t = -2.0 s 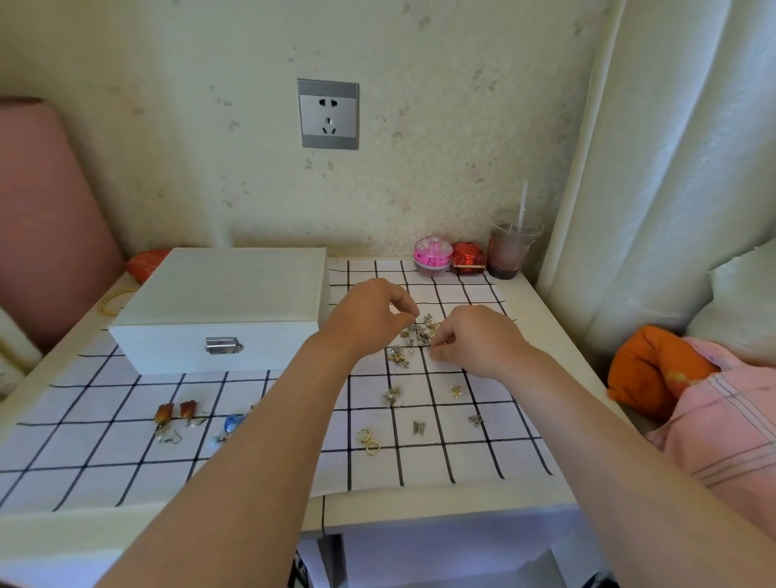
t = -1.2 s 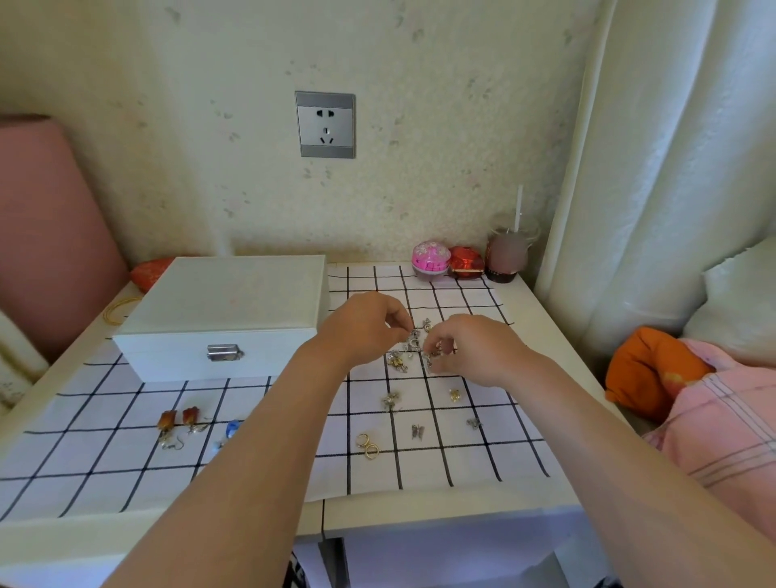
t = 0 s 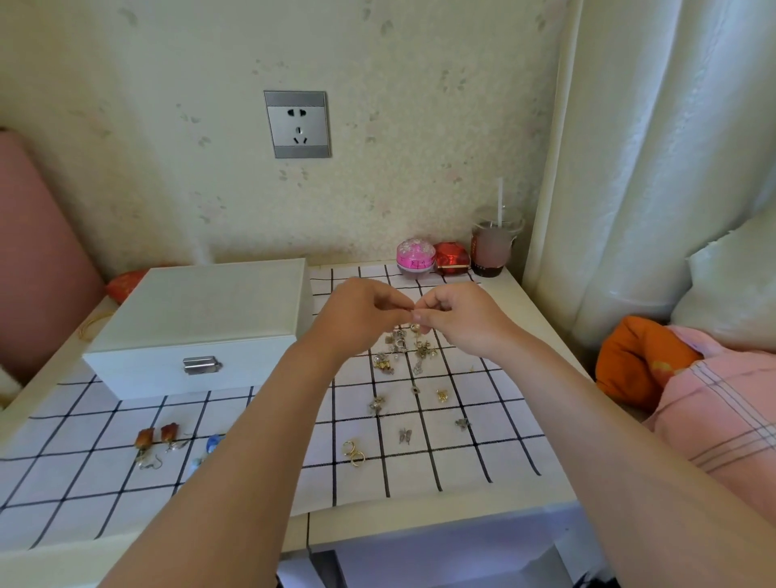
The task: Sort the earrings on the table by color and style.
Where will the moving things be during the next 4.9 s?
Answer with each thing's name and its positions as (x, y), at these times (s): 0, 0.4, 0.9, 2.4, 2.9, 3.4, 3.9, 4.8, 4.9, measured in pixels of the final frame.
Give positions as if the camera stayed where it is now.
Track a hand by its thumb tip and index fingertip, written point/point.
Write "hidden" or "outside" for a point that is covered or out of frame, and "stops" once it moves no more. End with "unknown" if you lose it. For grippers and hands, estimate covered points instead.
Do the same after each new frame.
silver hook earring: hidden hidden hidden (465, 371) (490, 420) (490, 433) stops
left hand: (416, 315)/(418, 308) (375, 302)/(380, 302) (378, 339)/(387, 335) (416, 345)/(425, 345) (474, 429)/(478, 412) (443, 399)/(452, 390) (407, 447)/(413, 441) (351, 313)/(357, 296) (355, 317)/(361, 298)
right hand: (412, 314)/(413, 320) (405, 332)/(394, 335) (406, 342)/(396, 344) (463, 378)/(455, 372) (497, 420)/(477, 415) (490, 381)/(462, 397) (440, 443)/(427, 434) (366, 330)/(364, 332) (352, 323)/(354, 326)

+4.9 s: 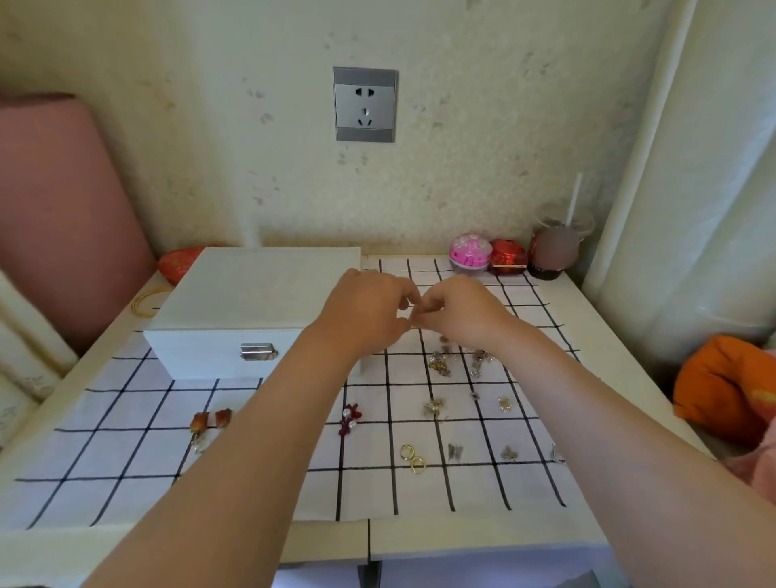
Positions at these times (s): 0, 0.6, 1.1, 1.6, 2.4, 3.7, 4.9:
silver butterfly earring: hidden hidden hidden hidden hidden (514, 451) (476, 494)
left hand: (415, 313)/(421, 293) (418, 311)/(416, 306) (420, 320)/(419, 315) (428, 338)/(429, 333) (473, 388)/(470, 374) (499, 428)/(492, 422) (372, 461)/(390, 460)
right hand: (409, 319)/(410, 322) (435, 352)/(424, 357) (442, 338)/(424, 346) (451, 346)/(438, 336) (486, 367)/(474, 368) (536, 449)/(507, 427) (484, 506)/(467, 494)

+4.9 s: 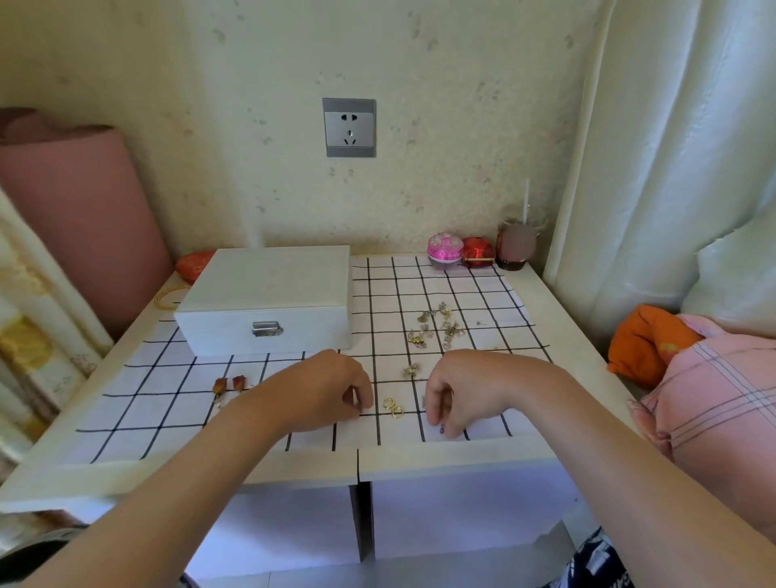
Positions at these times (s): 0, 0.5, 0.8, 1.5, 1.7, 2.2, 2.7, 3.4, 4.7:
silver dangling earring: hidden hidden hidden (431, 310) (427, 314) (383, 380) (375, 388) (378, 394) hidden
left hand: (360, 408)/(374, 407) (400, 344)/(412, 346) (403, 320)/(417, 313) (409, 329)/(410, 326) (415, 328)/(416, 325) (358, 367)/(367, 374) (350, 371)/(357, 372) (376, 382)/(384, 378) (455, 390)/(454, 390)
right hand: (447, 435)/(434, 427) (440, 314)/(422, 318) (429, 321)/(414, 321) (438, 309)/(427, 302) (435, 321)/(431, 319) (384, 378)/(381, 378) (372, 365)/(354, 362) (393, 364)/(392, 357) (454, 347)/(444, 345)

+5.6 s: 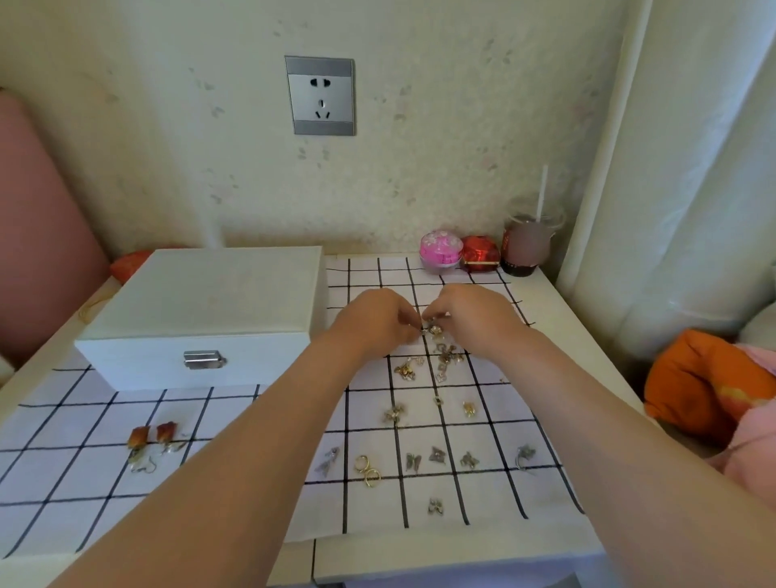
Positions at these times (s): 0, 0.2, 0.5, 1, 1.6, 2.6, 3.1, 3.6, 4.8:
silver hook earring: hidden hidden hidden (412, 299) (405, 310) (526, 433) stops
left hand: (419, 331)/(423, 326) (414, 328)/(417, 331) (406, 321)/(411, 323) (414, 304)/(421, 294) (399, 300)/(411, 301) (530, 432)/(539, 425) (480, 418)/(486, 410) (478, 462)/(471, 451) (439, 516)/(437, 496)
right hand: (437, 317)/(418, 313) (435, 317)/(426, 317) (438, 317)/(432, 318) (424, 296)/(424, 304) (412, 332)/(410, 337) (535, 363)/(528, 363) (497, 399)/(494, 399) (491, 448)/(480, 446) (449, 519)/(441, 499)

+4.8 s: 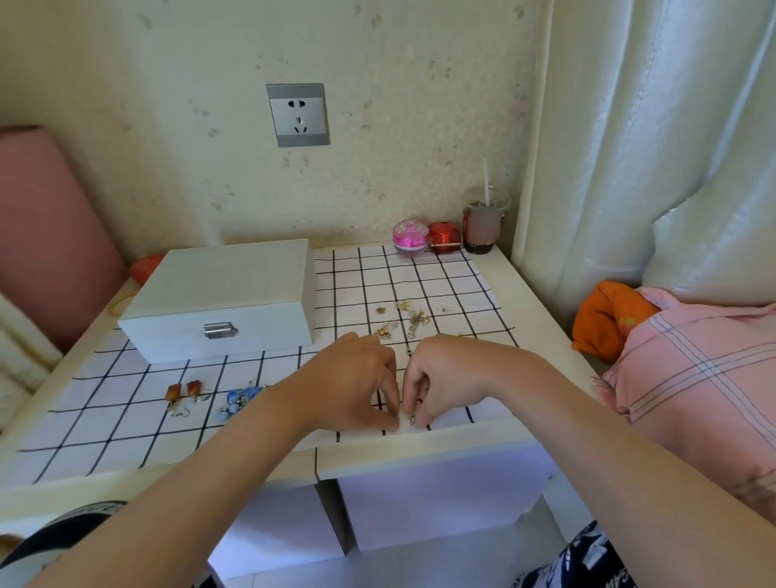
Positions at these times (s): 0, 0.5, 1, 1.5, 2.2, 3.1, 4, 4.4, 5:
small silver stud earring: hidden hidden hidden hidden (372, 269) (386, 329) (398, 351) stops
small gold stud earring: hidden hidden hidden hidden hidden (401, 305) (455, 308) (451, 317) (451, 317)
left hand: (406, 422)/(405, 411) (408, 404)/(400, 392) (378, 305)/(392, 309) (373, 312)/(387, 314) (376, 275)/(375, 269) (388, 335)/(390, 327) (377, 331)/(380, 332) (400, 278)/(399, 283) (458, 254)/(452, 267)
right hand: (414, 425)/(408, 413) (412, 406)/(406, 396) (419, 317)/(408, 312) (408, 336)/(405, 333) (376, 276)/(376, 265) (401, 306)/(399, 301) (453, 312)/(448, 304) (460, 314)/(449, 298) (452, 273)/(450, 266)

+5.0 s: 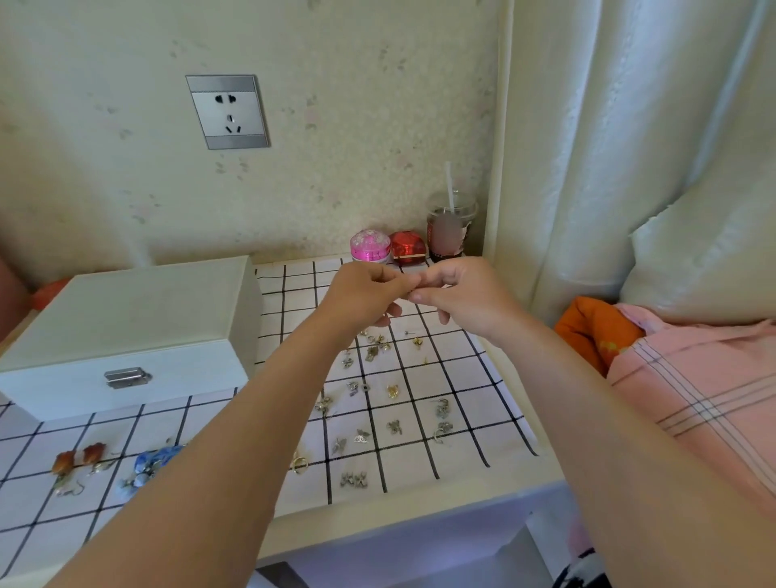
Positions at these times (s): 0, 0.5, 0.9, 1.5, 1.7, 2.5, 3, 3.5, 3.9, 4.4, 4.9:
gold earring: hidden hidden hidden (360, 330) (352, 334) (398, 378) stops
left hand: (417, 273)/(412, 287) (409, 330)/(409, 327) (384, 296)/(386, 296) (331, 296)/(339, 297) (329, 311)/(335, 313) (329, 356)/(338, 358) (321, 335)/(329, 340) (323, 342)/(332, 342) (341, 323)/(345, 324) (377, 321)/(382, 322) (372, 324)/(374, 323)
right hand: (411, 295)/(408, 288) (436, 345)/(417, 331) (409, 338)/(405, 334) (356, 315)/(353, 309) (351, 327)/(353, 328) (393, 380)/(385, 371) (392, 345)/(362, 343) (347, 324)/(344, 324) (405, 304)/(395, 297) (421, 343)/(410, 344) (414, 359)/(411, 357)

